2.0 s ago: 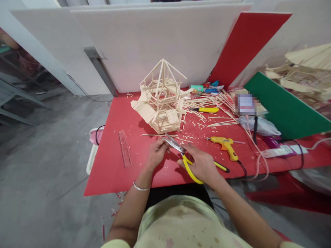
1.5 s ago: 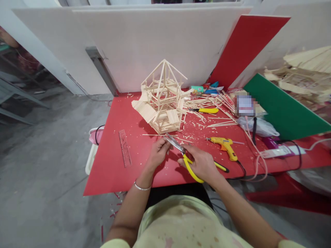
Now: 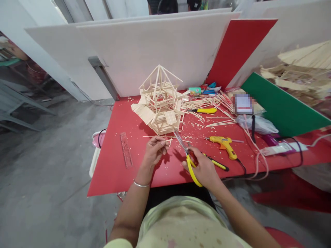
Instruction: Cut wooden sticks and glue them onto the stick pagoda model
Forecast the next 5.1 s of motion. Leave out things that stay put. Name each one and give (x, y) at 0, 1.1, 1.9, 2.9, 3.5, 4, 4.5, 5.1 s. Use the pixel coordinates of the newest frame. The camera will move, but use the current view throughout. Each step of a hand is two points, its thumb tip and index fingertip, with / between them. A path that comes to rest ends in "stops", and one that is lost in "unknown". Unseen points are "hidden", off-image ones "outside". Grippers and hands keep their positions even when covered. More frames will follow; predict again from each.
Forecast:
scissors with yellow and red handles: (188, 157) (185, 160) (185, 161) (188, 160) (182, 158) (178, 158) stops
short wooden stick: (166, 141) (167, 141) (167, 142) (168, 145) (159, 138) (178, 136) (181, 121) (180, 119)
left hand: (165, 142)/(163, 141) (171, 145)/(172, 148) (170, 146)/(171, 150) (173, 145)/(173, 148) (163, 139)/(164, 142) (176, 130)/(177, 134) (180, 122)/(179, 125) (180, 115)/(178, 117)
right hand: (184, 161)/(187, 149) (181, 163)/(183, 151) (179, 163)/(181, 152) (184, 158)/(186, 153) (181, 159)/(184, 149) (184, 144)/(181, 144) (184, 125)/(181, 127) (180, 121)/(176, 123)

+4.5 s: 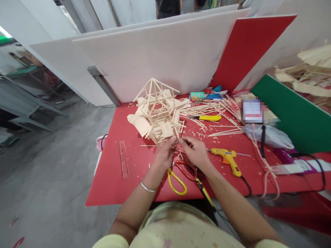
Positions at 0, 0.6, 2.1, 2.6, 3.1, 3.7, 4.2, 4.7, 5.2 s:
yellow hot glue gun: (228, 156) (228, 156) (228, 156) (228, 156) (241, 141) (188, 119) (185, 119) stops
short wooden stick: (177, 136) (177, 132) (181, 141) (171, 145) (175, 140) (176, 135) (173, 134) stops
left hand: (175, 137)/(175, 138) (176, 129)/(175, 130) (185, 146)/(181, 148) (173, 150)/(171, 149) (176, 148)/(175, 147) (177, 139)/(177, 141) (175, 139)/(175, 140) stops
right hand: (180, 140)/(177, 142) (176, 135)/(173, 136) (225, 158)/(223, 155) (209, 178)/(209, 167) (228, 152)/(233, 151) (185, 127)/(195, 124) (181, 128)/(192, 125) (180, 128)/(192, 126) (180, 130)/(192, 129)

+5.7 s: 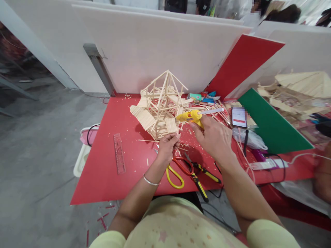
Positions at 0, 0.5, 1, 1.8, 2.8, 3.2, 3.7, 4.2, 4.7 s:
yellow hot glue gun: (192, 116) (193, 117) (195, 122) (194, 121) (191, 126) (192, 125) (193, 126) (196, 123) (196, 119)
left hand: (180, 135)/(178, 136) (180, 135)/(178, 137) (181, 137)/(179, 138) (179, 136)/(178, 138) (181, 131)/(180, 136) (181, 129)/(180, 134) (181, 128)/(178, 131) (182, 131)/(179, 134) (183, 133)/(180, 135)
right hand: (192, 124)/(200, 122) (192, 124)/(200, 122) (195, 130)/(200, 131) (192, 129)/(198, 133) (192, 134)/(196, 134) (193, 134)/(196, 134) (194, 134)/(197, 134) (195, 132)/(200, 132) (196, 127)/(203, 124)

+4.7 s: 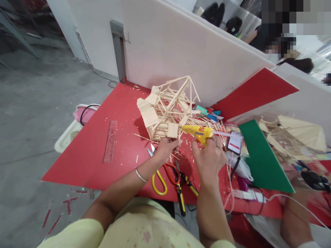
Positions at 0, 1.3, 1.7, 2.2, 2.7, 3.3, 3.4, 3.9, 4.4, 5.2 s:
left hand: (183, 141)/(179, 143) (182, 141)/(178, 143) (182, 142)/(178, 143) (182, 139)/(178, 142) (182, 137)/(177, 138) (176, 134)/(175, 137) (176, 134)/(175, 137) (178, 136)/(176, 137) stops

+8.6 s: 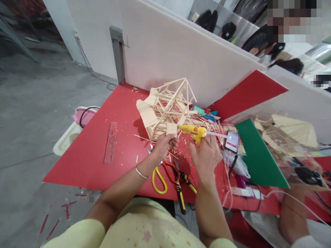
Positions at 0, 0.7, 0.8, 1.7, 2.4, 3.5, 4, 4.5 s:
yellow hot glue gun: (196, 132) (195, 132) (195, 132) (196, 132) (204, 138) (207, 157) (208, 164) (206, 165)
left hand: (175, 135)/(175, 138) (175, 136)/(175, 138) (174, 136)/(175, 139) (173, 136)/(173, 136) (175, 138)/(175, 138) (179, 144)/(179, 144) (180, 147)/(178, 147) unknown
right hand: (195, 140)/(200, 138) (195, 140)/(200, 138) (195, 140)/(200, 138) (194, 140)/(199, 139) (198, 143)/(203, 145) unknown

